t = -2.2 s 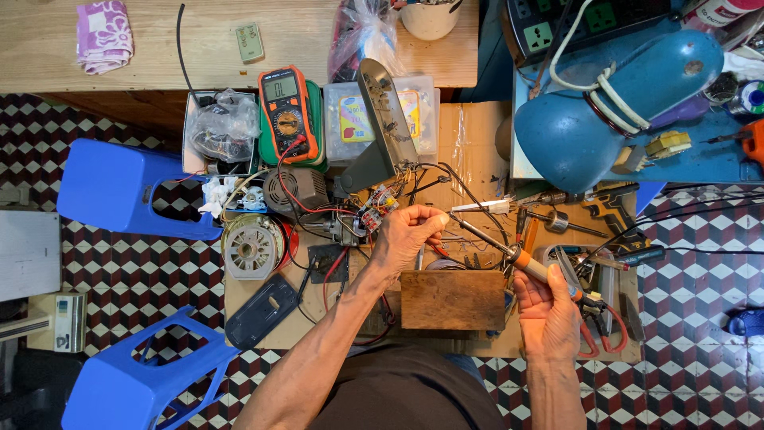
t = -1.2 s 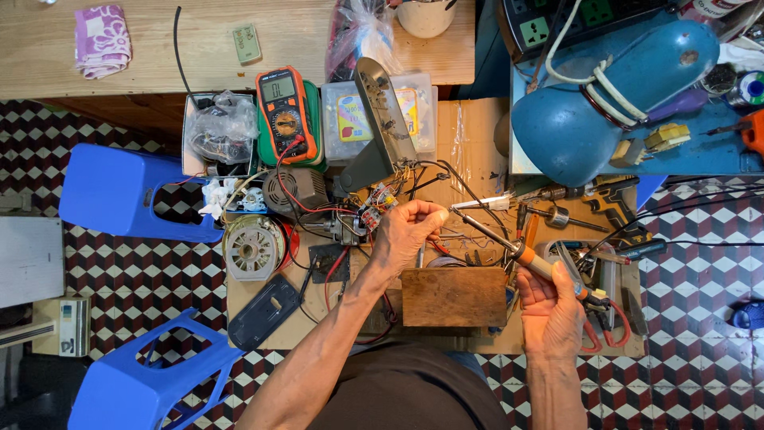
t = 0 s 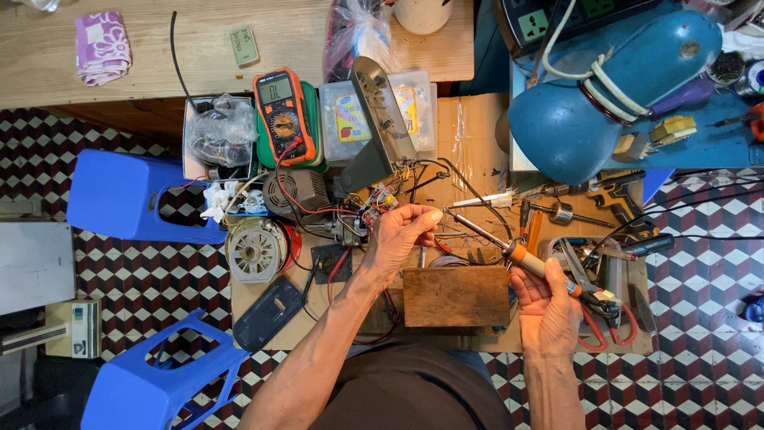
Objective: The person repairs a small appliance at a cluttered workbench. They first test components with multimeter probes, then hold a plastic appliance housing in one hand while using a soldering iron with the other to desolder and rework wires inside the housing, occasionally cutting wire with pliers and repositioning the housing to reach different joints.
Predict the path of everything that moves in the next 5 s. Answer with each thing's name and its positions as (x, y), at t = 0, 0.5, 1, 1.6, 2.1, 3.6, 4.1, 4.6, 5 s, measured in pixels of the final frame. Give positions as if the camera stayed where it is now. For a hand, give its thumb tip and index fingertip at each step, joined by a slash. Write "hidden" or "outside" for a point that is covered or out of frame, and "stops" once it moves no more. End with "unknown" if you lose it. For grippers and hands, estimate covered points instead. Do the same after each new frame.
orange and grey soldering iron: (522, 257) (522, 257) (523, 259) (524, 259) (527, 254) (496, 223) (537, 253) (587, 363) (563, 361)
black cable with white connector: (454, 208) (454, 208) (454, 208) (454, 208) (454, 208) (451, 211) (461, 207) (500, 285) (480, 308)
thin black appliance wire: (430, 216) (430, 218) (433, 218) (433, 218) (395, 196) hidden hidden hidden hidden
left hand: (434, 215)/(437, 217) (435, 216)/(437, 219) (440, 216)/(441, 219) (437, 216)/(439, 221) (386, 183)/(393, 188) (437, 227)/(426, 234) (448, 226)/(442, 232) (467, 312)/(466, 305) (450, 309)/(449, 306)
right hand: (553, 266)/(543, 262) (555, 264)/(543, 261) (556, 265)/(543, 262) (556, 264)/(541, 262) (560, 258)/(546, 258) (504, 219)/(501, 219) (556, 257)/(554, 256) (637, 395)/(617, 379) (604, 380)/(596, 374)

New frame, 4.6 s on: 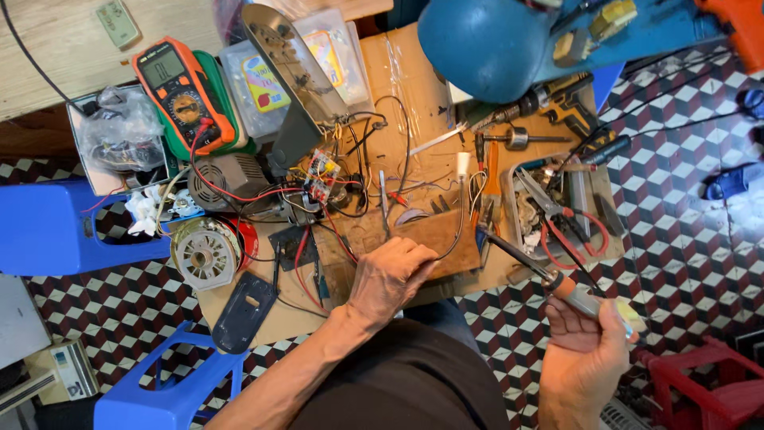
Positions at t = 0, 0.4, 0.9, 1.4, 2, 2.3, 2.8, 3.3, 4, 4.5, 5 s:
orange and grey soldering iron: (561, 285) (537, 290) (533, 282) (533, 271) (532, 263) (559, 276) (549, 290) (535, 289) (533, 266) stops
black cable with white connector: (460, 231) (449, 256) (446, 259) (450, 257) (450, 257) (456, 255) (456, 241) stops
left hand: (433, 265)/(430, 259) (420, 265)/(418, 262) (418, 268)/(421, 265) (417, 269)/(421, 263) (415, 270)/(421, 265) (422, 265)/(430, 257) (430, 246)/(415, 249) (434, 239)/(420, 242) stops
right hand: (612, 305)/(591, 294) (578, 300)/(570, 294) (573, 283)/(567, 278) (570, 275)/(565, 271) (568, 265)/(565, 260) (612, 287)/(604, 281) (594, 305)/(585, 299) (576, 301)/(570, 295) (569, 274)/(567, 270) (570, 273)/(568, 268) (564, 267)/(563, 263)

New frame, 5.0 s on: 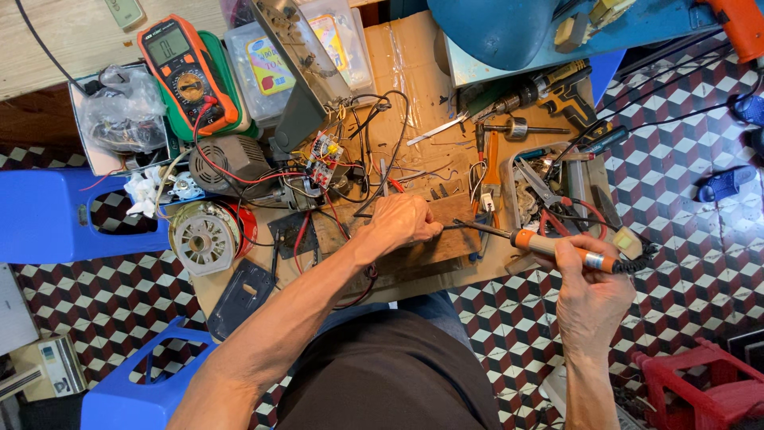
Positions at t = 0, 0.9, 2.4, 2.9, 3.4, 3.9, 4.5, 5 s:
orange and grey soldering iron: (532, 241) (531, 242) (515, 258) (520, 257) stops
black cable with white connector: (451, 227) (452, 251) (432, 221) (434, 222) stops
left hand: (435, 229)/(423, 233) (440, 264)/(427, 260) (434, 220)/(429, 218) (437, 219)/(430, 218) (438, 218)/(429, 219) stops
right hand: (564, 246)/(563, 243) (564, 248)/(563, 245) (548, 270)/(542, 264) (553, 267)/(547, 263) (556, 268)/(552, 262) (557, 269)/(553, 262) (564, 271)/(558, 266) (562, 264)/(556, 259)

